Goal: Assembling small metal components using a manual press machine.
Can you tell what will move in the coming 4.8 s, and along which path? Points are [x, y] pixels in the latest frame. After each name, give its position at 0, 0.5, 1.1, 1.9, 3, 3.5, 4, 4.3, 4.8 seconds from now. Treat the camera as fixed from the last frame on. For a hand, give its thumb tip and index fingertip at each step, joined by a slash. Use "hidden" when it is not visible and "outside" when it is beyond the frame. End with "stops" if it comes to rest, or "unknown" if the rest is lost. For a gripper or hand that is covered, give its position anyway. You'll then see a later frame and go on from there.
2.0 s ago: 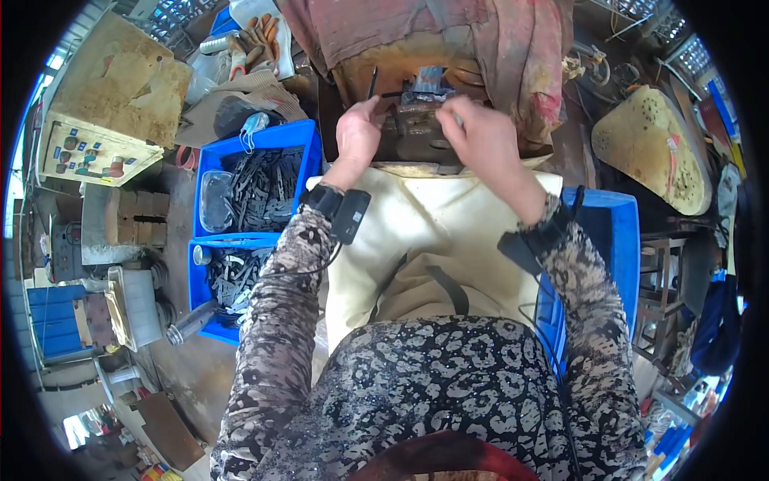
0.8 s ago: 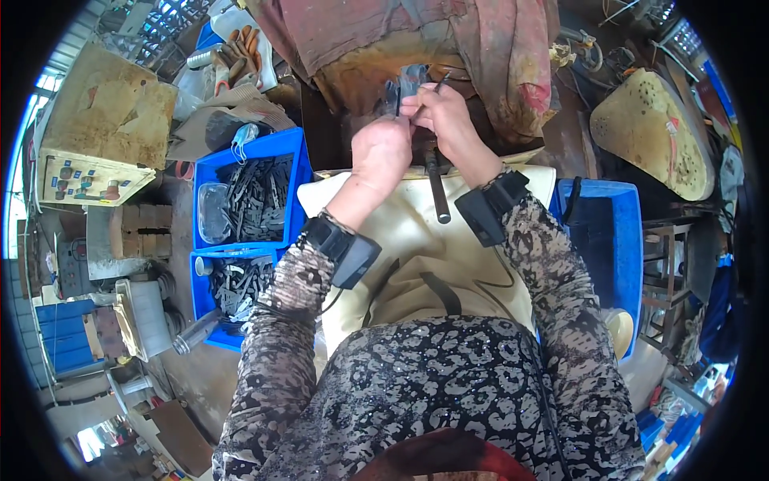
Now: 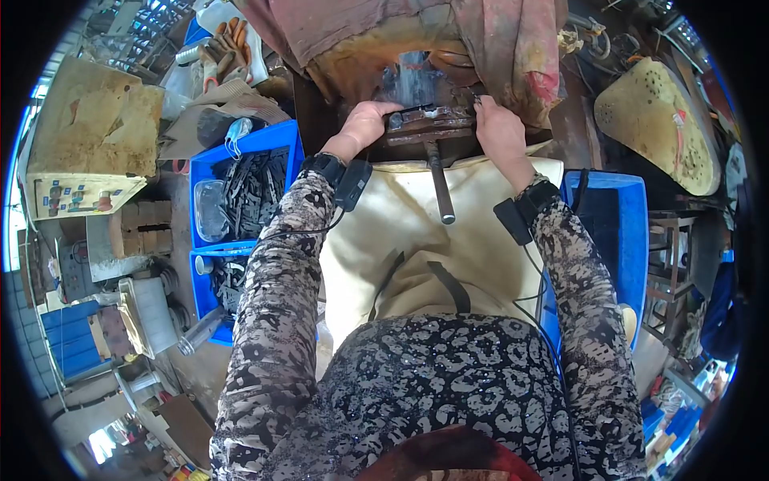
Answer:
hinged metal press fixture with lever handle: [431, 144] [431, 144] [433, 114] [413, 67] stops
thin dark metal strip: [477, 99] [481, 99] [480, 97] [476, 98] [487, 88] [494, 89] [489, 93] stops
left hand: [382, 117]/[400, 109] [368, 133]/[386, 108] [442, 127]/[447, 105] [402, 2]/outside [252, 284]/[251, 279] [277, 271]/[270, 266] [251, 227]/[248, 219] [279, 203]/[281, 194] [271, 208]/[273, 206]
right hand: [478, 107]/[483, 107] [478, 108]/[486, 110] [480, 107]/[486, 109] [481, 111]/[487, 114] [486, 97]/[495, 94] [491, 97]/[500, 91] [489, 99]/[497, 95] [494, 107]/[500, 104] [486, 107]/[489, 113]

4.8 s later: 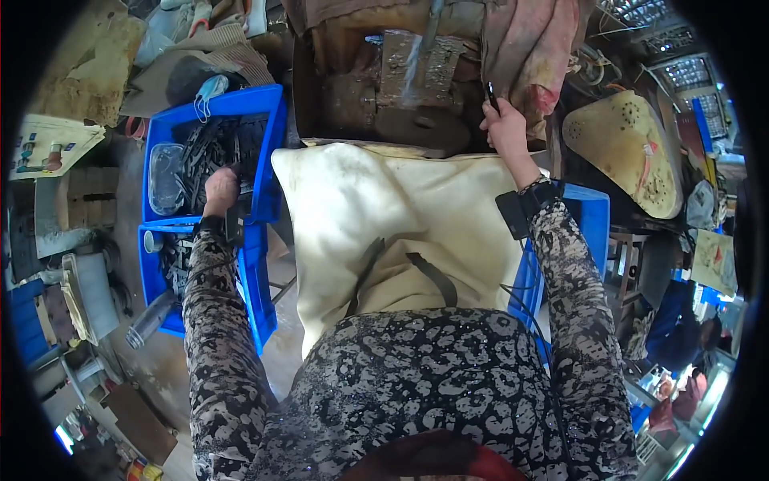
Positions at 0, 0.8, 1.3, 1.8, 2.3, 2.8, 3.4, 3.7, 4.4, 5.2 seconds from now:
thin dark metal strip: [493, 99] [491, 94] [484, 92] [481, 92] [488, 92] outside outside stops
thin dark metal strip: hidden [206, 142] [360, 79] [362, 76] [365, 64] [360, 71] stops
left hand: [232, 179]/[233, 177] [215, 147]/[193, 128] [349, 90]/[355, 78] [350, 92]/[359, 71] [344, 95]/[362, 78] [347, 104]/[358, 91] stops
right hand: [484, 107]/[484, 112] [485, 99]/[487, 102] [481, 99]/[485, 104] [481, 101]/[485, 104] [480, 95]/[486, 100] outside outside stops

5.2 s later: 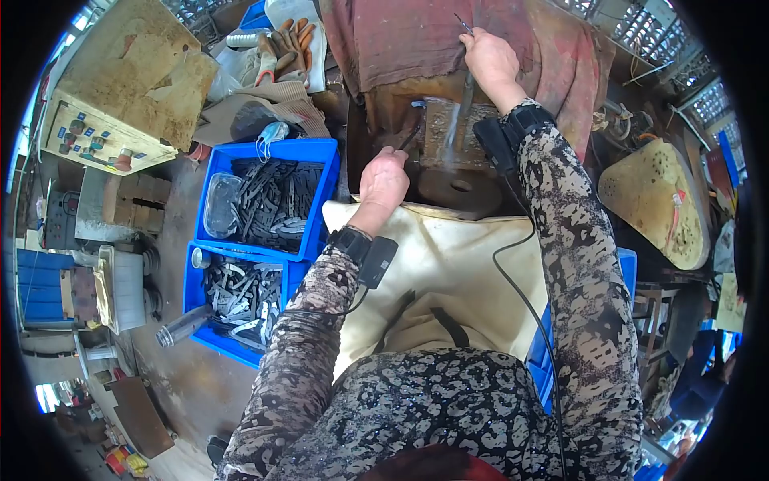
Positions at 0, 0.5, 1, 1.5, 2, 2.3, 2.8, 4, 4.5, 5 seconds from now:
hinged metal press fixture with lever handle: [460, 124] [461, 124] [464, 128] [464, 179] [462, 192] [462, 198] [462, 198] [462, 198] [462, 198] [458, 193]
thin dark metal strip: [465, 26] [466, 27] [477, 36] [479, 225] [479, 242] [505, 191] [487, 158] [523, 160] stops
thin dark metal strip: hidden hidden hidden [467, 172] [467, 172] [467, 172] [481, 178] [532, 166] stops
thin dark metal strip: [405, 140] [404, 140] [402, 138] hidden hidden hidden hidden [446, 161] [448, 166] [454, 166]
right hand: [462, 36]/[471, 38] [461, 36]/[472, 40] [469, 41]/[478, 45] [473, 228]/[479, 216] [467, 253]/[467, 245] [495, 191]/[488, 182] [475, 154]/[477, 146] [521, 173]/[524, 172] [518, 171]/[520, 173] [518, 171]/[517, 172]

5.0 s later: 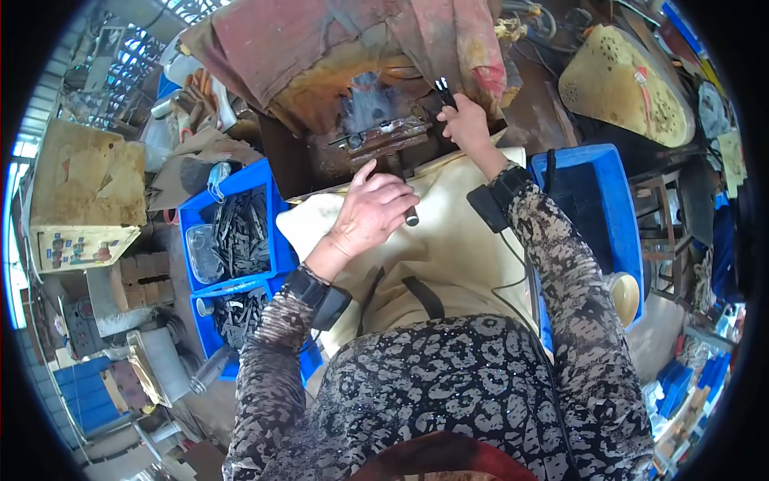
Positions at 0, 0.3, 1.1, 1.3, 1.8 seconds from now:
hinged metal press fixture with lever handle: [392, 155] [393, 110] [368, 92] stops
thin dark metal strip: [448, 96] [453, 95] [448, 98] [454, 89] [461, 85]
left hand: [400, 214]/[415, 198] [379, 104]/[373, 86] [344, 32]/[333, 32] [304, 79]/[306, 73] [228, 298]/[229, 294]

